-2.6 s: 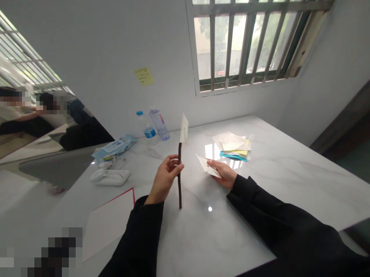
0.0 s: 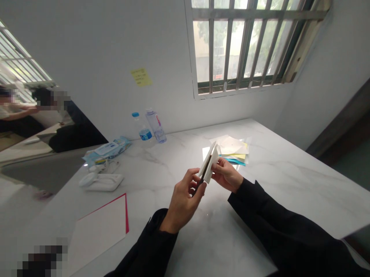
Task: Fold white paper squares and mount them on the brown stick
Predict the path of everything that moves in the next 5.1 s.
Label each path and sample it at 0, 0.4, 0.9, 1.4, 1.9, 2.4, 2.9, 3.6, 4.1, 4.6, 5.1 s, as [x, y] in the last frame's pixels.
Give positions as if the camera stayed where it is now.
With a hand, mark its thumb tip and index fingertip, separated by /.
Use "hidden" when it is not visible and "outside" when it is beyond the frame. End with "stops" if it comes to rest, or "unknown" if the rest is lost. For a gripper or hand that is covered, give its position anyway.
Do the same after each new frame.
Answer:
brown stick with white paper square attached: [202, 172] [199, 178] [199, 178] [199, 177] [204, 180] [203, 183] [203, 181] [203, 180] [202, 179] [202, 176] [199, 177]
folded white paper square: [212, 164] [215, 166] [219, 176] [218, 176] [217, 171] [219, 174] [216, 172] [215, 171] [214, 170] [213, 168] [210, 168]
left hand: [207, 183]/[204, 175] [204, 188]/[202, 197] [203, 184]/[203, 176] [204, 183]/[203, 188] [208, 190]/[206, 173] [206, 192]/[208, 190] [206, 193]/[204, 171] [204, 192]/[204, 170] [203, 187]/[206, 172] [202, 186]/[205, 173] [202, 185]/[203, 171]
right hand: [211, 165]/[208, 162] [216, 169]/[211, 170] [215, 176]/[215, 176] [217, 176]/[215, 175] [217, 173]/[217, 175] [216, 174]/[215, 174] [216, 173]/[216, 175] [213, 172]/[210, 176] [212, 171]/[208, 174] [209, 171]/[204, 170] [208, 170]/[203, 170]

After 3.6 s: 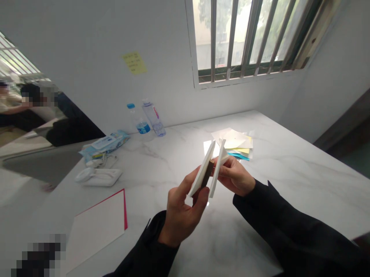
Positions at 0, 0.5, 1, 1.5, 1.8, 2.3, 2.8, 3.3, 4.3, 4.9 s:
brown stick with white paper square attached: [203, 177] [203, 177] [202, 173] [199, 174] [196, 169] [189, 164] [185, 164] [187, 165] [194, 166] [195, 167]
folded white paper square: [217, 168] [217, 166] [215, 164] [211, 164] [210, 162] [205, 160] [205, 161] [205, 163] stops
left hand: [205, 190]/[205, 166] [204, 185]/[207, 169] [203, 183]/[206, 170] [203, 182]/[204, 167] [202, 180]/[201, 171] [204, 181]/[201, 172] [205, 179]/[198, 171] [208, 180]/[198, 181] [208, 177]/[203, 168] [208, 181]/[203, 173]
right hand: [215, 169]/[211, 173] [214, 168]/[210, 171] [211, 167]/[205, 166] [209, 167]/[204, 166] [209, 166]/[202, 162] [207, 162]/[203, 161] [206, 162]/[202, 161] [207, 163]/[203, 161] [208, 164]/[207, 164] [208, 167]/[207, 166]

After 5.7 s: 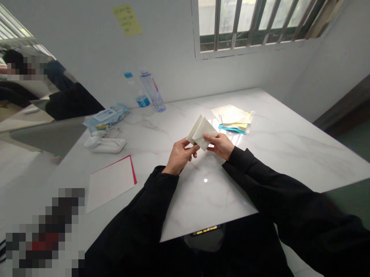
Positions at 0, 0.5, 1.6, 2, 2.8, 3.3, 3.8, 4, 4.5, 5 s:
folded white paper square: [204, 134] [204, 133] [205, 132] [206, 131] [214, 133] [205, 157] [204, 160] stops
left hand: [203, 145]/[201, 143] [205, 146]/[201, 144] [204, 144]/[199, 135] [205, 145]/[200, 136] [198, 142]/[193, 138] [189, 137]/[187, 137] [194, 141]/[189, 142] [194, 140]/[190, 142] [194, 143]/[191, 144] [191, 140]/[193, 148]
right hand: [204, 135]/[203, 137] [204, 134]/[203, 136] [205, 133]/[203, 135] [206, 134]/[202, 135] [212, 137]/[211, 140] [206, 159]/[205, 152] [203, 131]/[204, 135] [204, 130]/[206, 135] [203, 131]/[205, 135] [204, 130]/[202, 135]

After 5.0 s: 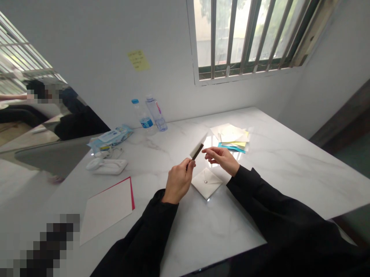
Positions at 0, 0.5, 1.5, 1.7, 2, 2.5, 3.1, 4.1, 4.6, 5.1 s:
brown stick with white paper square attached: [195, 154] [186, 150] [189, 152] [185, 153] [180, 153] [176, 152] [185, 154] [202, 179] [197, 179] [197, 179]
folded white paper square: [207, 183] [204, 184] [203, 145] [198, 149] [193, 155] [187, 160] [199, 155] [215, 168] [208, 171] [208, 170]
left hand: [193, 161]/[195, 168] [183, 157]/[185, 167] [196, 156]/[194, 168] [198, 156]/[194, 165] [196, 157]/[192, 164] [190, 155]/[188, 162] [193, 158]/[191, 168] [199, 177]/[198, 172] [197, 179]/[201, 171] [197, 180]/[202, 172]
right hand: [206, 152]/[204, 156] [212, 201]/[202, 186] [204, 149]/[206, 150] [198, 157]/[202, 160] [193, 164]/[198, 166] [191, 177]/[191, 166] [201, 155]/[197, 154] [214, 168]/[207, 153] [207, 173]/[203, 158] [206, 171]/[203, 159]

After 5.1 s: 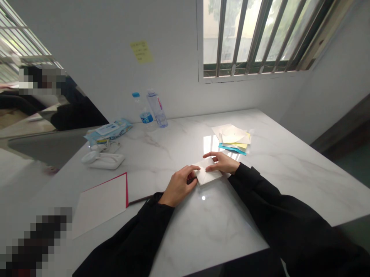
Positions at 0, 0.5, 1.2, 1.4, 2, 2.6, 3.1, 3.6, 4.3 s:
left hand: [195, 180]/[201, 172] [197, 179]/[203, 176] [196, 179]/[203, 173] [197, 179]/[205, 174] [196, 178]/[204, 173] [196, 177]/[204, 172] [196, 178]/[200, 167] [197, 178]/[193, 172] [197, 180]/[194, 174]
right hand: [205, 171]/[203, 158] [205, 172]/[203, 160] [205, 172]/[202, 161] [205, 172]/[203, 162] [204, 172]/[202, 162] [205, 172]/[202, 162] [205, 173]/[202, 161] [206, 173]/[207, 165] [207, 174]/[210, 167]

